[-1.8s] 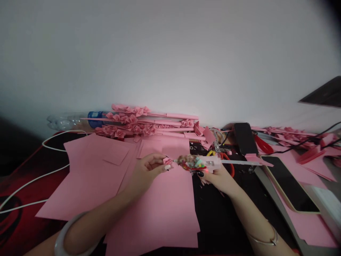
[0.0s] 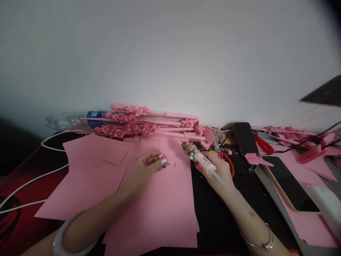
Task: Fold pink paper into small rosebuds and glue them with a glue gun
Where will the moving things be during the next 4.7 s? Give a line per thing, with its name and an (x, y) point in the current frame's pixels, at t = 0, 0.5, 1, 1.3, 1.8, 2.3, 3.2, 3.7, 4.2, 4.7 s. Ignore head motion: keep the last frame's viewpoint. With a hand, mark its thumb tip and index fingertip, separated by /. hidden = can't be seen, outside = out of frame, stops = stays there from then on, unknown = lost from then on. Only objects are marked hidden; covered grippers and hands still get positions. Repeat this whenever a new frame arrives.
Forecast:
pale pink hot glue gun: (200, 159) (200, 149) (200, 151) (212, 145) (217, 134) (240, 140) (227, 164) (221, 162) (222, 155) (221, 150)
right hand: (196, 163)/(197, 156) (206, 157)/(206, 145) (207, 160)/(206, 148) (211, 153)/(213, 142) (213, 143)/(213, 136) (230, 144)/(232, 150) (235, 172)/(225, 161) (230, 167)/(221, 157) (229, 161)/(224, 151) (227, 157)/(224, 146)

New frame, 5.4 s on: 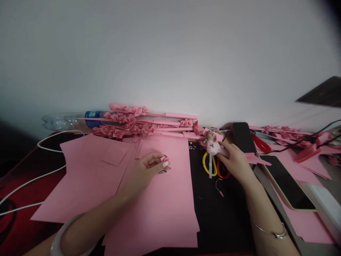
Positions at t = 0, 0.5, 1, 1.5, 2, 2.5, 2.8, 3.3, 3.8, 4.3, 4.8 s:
small pink paper rosebud: (165, 161) (166, 162) (170, 169) (174, 175) (175, 171) (177, 170) (176, 171) (175, 174) stops
left hand: (167, 161)/(165, 158) (169, 163)/(166, 159) (173, 173)/(170, 168) (175, 181)/(172, 177) (171, 166)/(176, 170) (172, 169)/(175, 169) (174, 173)/(177, 169) (175, 175)/(178, 172) (174, 177)/(179, 176) (174, 178)/(178, 179) (175, 180)/(179, 178)
right hand: (218, 152)/(216, 142) (220, 153)/(219, 139) (186, 176)/(182, 167) (181, 179)/(178, 178) (183, 173)/(181, 173) (185, 172)/(183, 172) (183, 174)/(182, 174) (181, 175)/(180, 176) (181, 178)/(178, 176) stops

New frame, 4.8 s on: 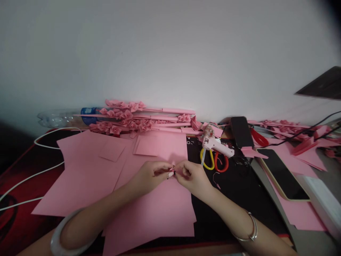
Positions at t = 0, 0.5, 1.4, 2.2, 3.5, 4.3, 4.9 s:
left hand: (173, 175)/(177, 173) (172, 173)/(175, 167) stops
right hand: (177, 173)/(175, 171) (178, 172)/(174, 167) (179, 172)/(177, 168) (180, 171)/(177, 167) (179, 171)/(177, 169) (183, 166)/(179, 161) (185, 163)/(180, 163)

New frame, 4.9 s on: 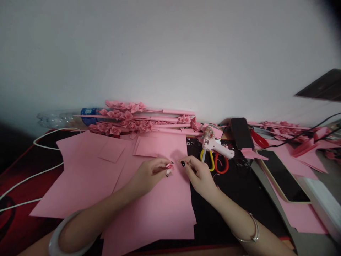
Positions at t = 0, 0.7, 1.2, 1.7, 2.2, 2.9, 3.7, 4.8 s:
right hand: (185, 164)/(180, 164) (188, 160)/(181, 170) (185, 165)/(178, 165) (184, 166)/(179, 163) (187, 165)/(181, 162) (184, 164)/(184, 168) (192, 161)/(205, 172) (180, 169)/(176, 171)

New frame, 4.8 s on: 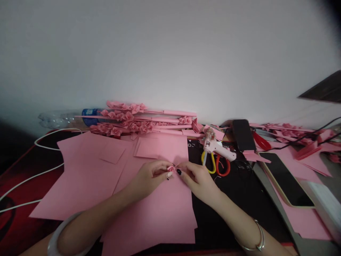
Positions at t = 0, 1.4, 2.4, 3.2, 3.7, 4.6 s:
small pink paper rosebud: (171, 169) (171, 170) (173, 173) stops
right hand: (181, 172)/(177, 173) (188, 162)/(184, 162) (180, 177)/(176, 174) stops

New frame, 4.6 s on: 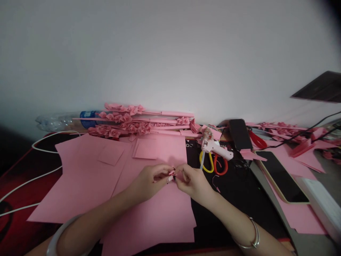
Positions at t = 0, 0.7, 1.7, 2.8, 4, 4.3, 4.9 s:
small pink paper rosebud: (172, 174) (162, 157) (165, 158) (145, 145) hidden hidden hidden
small pink paper square: (145, 149) (145, 149) (145, 149) (145, 149) (145, 149) (149, 152) (176, 169)
left hand: (173, 178)/(176, 173) (164, 158)/(164, 155) (164, 159)/(165, 154) (148, 146)/(148, 143) (152, 156)/(154, 148) (147, 149)/(151, 148) (168, 178)/(173, 156)
right hand: (178, 179)/(175, 176) (181, 174)/(177, 166) (183, 172)/(179, 166) (180, 175)/(177, 170) (188, 168)/(181, 158) (189, 166)/(182, 162) (180, 165)/(179, 172)

